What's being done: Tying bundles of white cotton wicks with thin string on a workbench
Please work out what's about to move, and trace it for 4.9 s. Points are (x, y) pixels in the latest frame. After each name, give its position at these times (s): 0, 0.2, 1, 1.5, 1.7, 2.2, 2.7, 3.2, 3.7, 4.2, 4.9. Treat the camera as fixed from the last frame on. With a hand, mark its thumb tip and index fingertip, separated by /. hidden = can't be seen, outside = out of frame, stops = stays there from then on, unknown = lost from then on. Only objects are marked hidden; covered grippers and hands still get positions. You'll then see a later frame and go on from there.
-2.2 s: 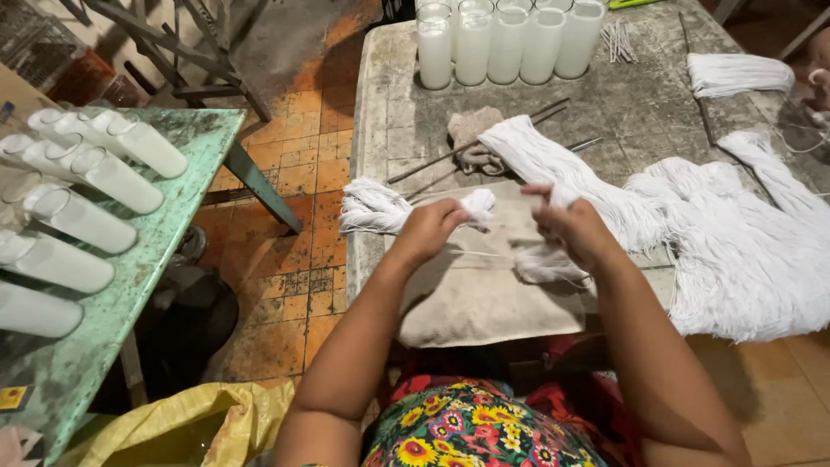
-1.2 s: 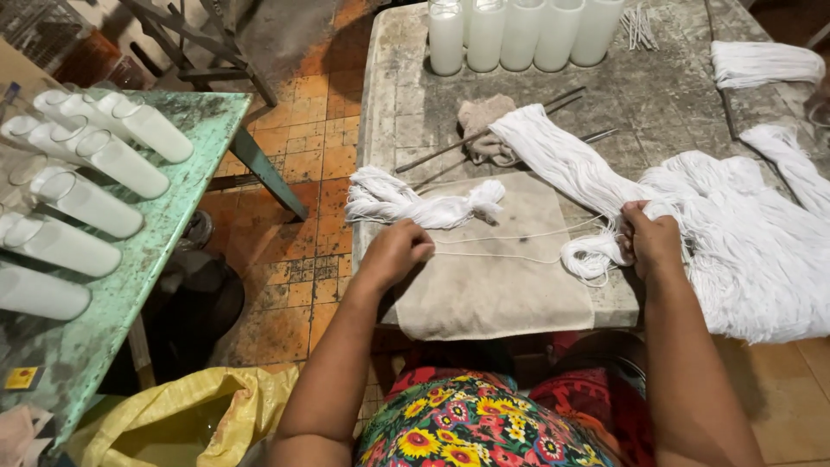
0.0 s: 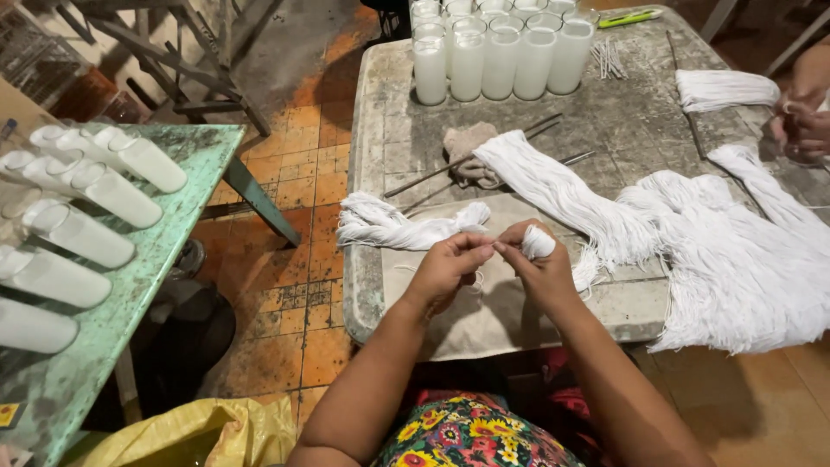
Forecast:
looped bundle of white wicks: (551, 249) (546, 249) (548, 244) (544, 241) (521, 257) (635, 229) (550, 275) (549, 276) (543, 277) (553, 280) (552, 281)
left hand: (492, 251)/(494, 241) (495, 245)/(494, 238) (494, 242)/(490, 235) (494, 242)/(492, 233) (499, 242)/(499, 234) (464, 218)/(467, 214) (459, 231)/(464, 225) (460, 230)/(460, 227) (463, 232)/(459, 229) (461, 233)/(462, 223) (468, 229)/(465, 222)
right hand: (492, 242)/(498, 240) (501, 244)/(495, 245) (500, 233)/(500, 233) (526, 221)/(515, 232) (524, 230)/(520, 244) (790, 138)/(758, 164) (484, 221)/(486, 215) (468, 238)/(473, 231) (462, 240)/(464, 234) (474, 228)/(475, 232) (477, 224)/(476, 232)

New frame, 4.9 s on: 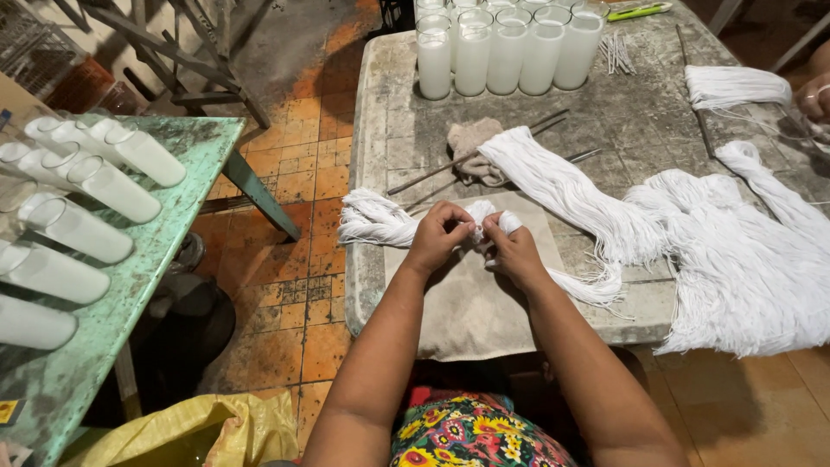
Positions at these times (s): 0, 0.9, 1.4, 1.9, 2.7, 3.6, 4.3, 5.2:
looped bundle of white wicks: (560, 279) (562, 280) (606, 237) (596, 200) (597, 285) (595, 284) (638, 265) (596, 284)
knotted bundle of white wicks: (402, 226) (401, 227) (405, 227) (423, 220) stops
thin white string: hidden hidden (529, 256) (531, 214) (510, 250) (513, 251) (502, 244) (531, 281)
left hand: (475, 225)/(471, 218) (475, 228)/(471, 220) (463, 205)/(469, 197) (498, 206)/(502, 191) (418, 258)/(417, 261) (439, 280)/(435, 280) (417, 259)/(412, 254) (530, 277)/(532, 264)
right hand: (484, 220)/(482, 229) (490, 218)/(486, 227) (625, 168)/(619, 174) (588, 210)/(573, 209) (623, 228)/(625, 237) (627, 233)/(636, 234) (651, 231)/(654, 221) (514, 260)/(505, 267)

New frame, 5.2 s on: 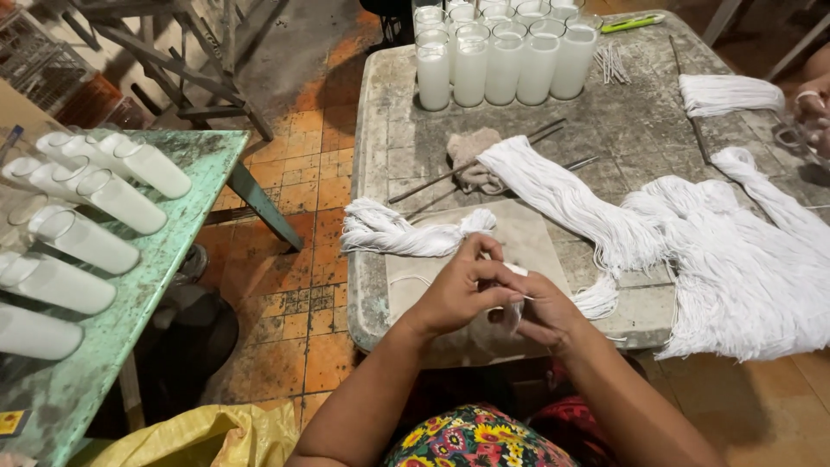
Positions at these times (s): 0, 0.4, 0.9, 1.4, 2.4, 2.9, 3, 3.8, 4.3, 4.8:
looped bundle of white wicks: (584, 298) (553, 265) (558, 263) (529, 270) (601, 216) (579, 280) (577, 280) (603, 280) (589, 233) (662, 159)
thin white string: (519, 296) (501, 253) (501, 250) (514, 252) hidden hidden hidden hidden hidden hidden
thin white string: hidden hidden hidden hidden hidden hidden hidden (494, 247) (524, 255) (557, 269)
left hand: (517, 292)/(518, 279) (495, 257)/(495, 249) (497, 254)/(495, 248) (505, 254)/(505, 246) (476, 243)/(479, 227) (467, 228)/(461, 228) (466, 228)/(461, 228) (464, 224)/(461, 227) (466, 218)/(460, 232) (467, 214)/(470, 218)
right hand: (503, 274)/(495, 281) (505, 256)/(505, 254) (504, 252)/(507, 250) (537, 242)/(533, 257) (565, 198)/(564, 208) (484, 242)/(487, 236) (478, 245)/(482, 238) (506, 246)/(508, 234) (567, 188)/(573, 183) (610, 171)/(621, 174)

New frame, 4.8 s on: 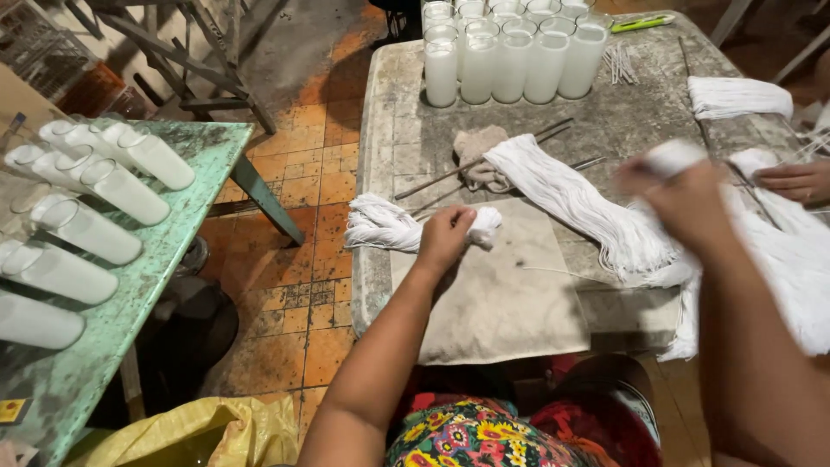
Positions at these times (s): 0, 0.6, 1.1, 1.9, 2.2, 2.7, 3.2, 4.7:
looped bundle of white wicks: (674, 162) (560, 260) (602, 287) (592, 289) (600, 288) (610, 292) (608, 296) (588, 288)
thin white string: (564, 271) (519, 249) (510, 273) (514, 272) (512, 273) (509, 289) (523, 289) (524, 276)
left hand: (475, 213)/(478, 217) (512, 244)/(511, 250) (414, 276)/(410, 280) (443, 287)/(440, 287) (438, 288)/(436, 290) (442, 279)/(440, 284) (472, 309)/(469, 305) (521, 281)/(520, 272)
right hand: (622, 173)/(632, 176) (547, 235)/(541, 240) (639, 240)/(636, 241) (628, 244)/(624, 244) (637, 239)/(643, 244) (647, 233)/(650, 240) (650, 239)/(653, 242) (526, 275)/(525, 275)

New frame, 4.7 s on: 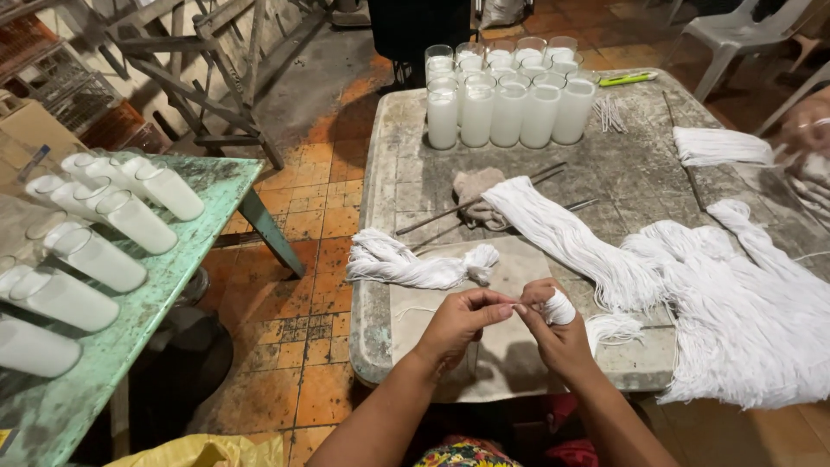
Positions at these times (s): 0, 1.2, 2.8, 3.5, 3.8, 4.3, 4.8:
looped bundle of white wicks: (577, 317) (570, 302) (599, 267) (575, 316) (575, 318) (576, 317) (601, 271)
thin white string: (516, 305) (508, 286) hidden hidden hidden hidden hidden
left hand: (513, 309)/(512, 302) (504, 290)/(501, 284) (482, 274)/(480, 268) (478, 270)/(478, 264) (481, 272)/(480, 267) (482, 273)/(480, 268) (474, 262)/(473, 264)
right hand: (517, 304)/(517, 304) (515, 285)/(520, 282) (537, 244)/(543, 240) (487, 279)/(488, 273) (487, 279)/(487, 273) (487, 281)/(489, 276) (628, 225)/(627, 225)

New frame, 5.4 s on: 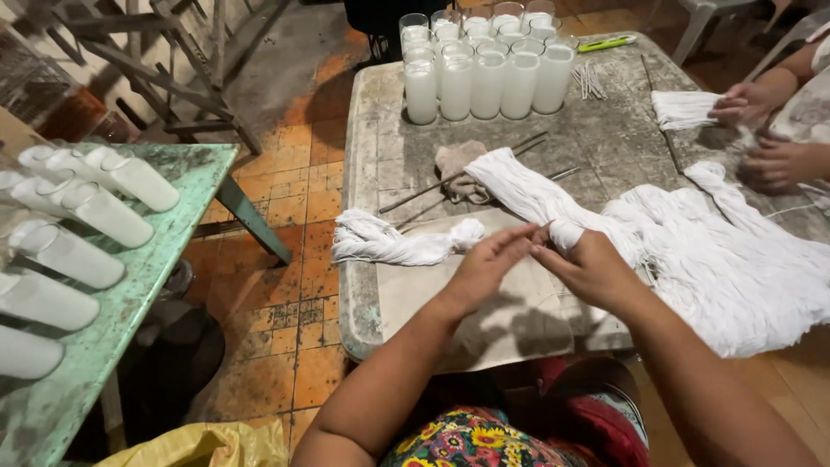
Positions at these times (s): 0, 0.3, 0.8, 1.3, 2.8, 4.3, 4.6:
looped bundle of white wicks: (568, 239) (561, 268) (581, 298) (579, 298) (569, 278) (564, 273) (562, 272)
thin white string: (542, 230) (520, 250) (491, 275) (500, 279) (479, 290) (504, 264) (505, 265)
left hand: (527, 244)/(533, 228) (513, 254)/(512, 251) (400, 286)/(403, 293) (430, 283)/(428, 283) (451, 266)/(461, 249) (502, 267)/(497, 262) (499, 269)/(497, 262)
right hand: (535, 259)/(537, 255) (535, 248)/(534, 252) (607, 258)/(589, 245) (608, 247)/(610, 250) (522, 269)/(524, 248) (507, 264)/(511, 258) (514, 258)/(513, 263)

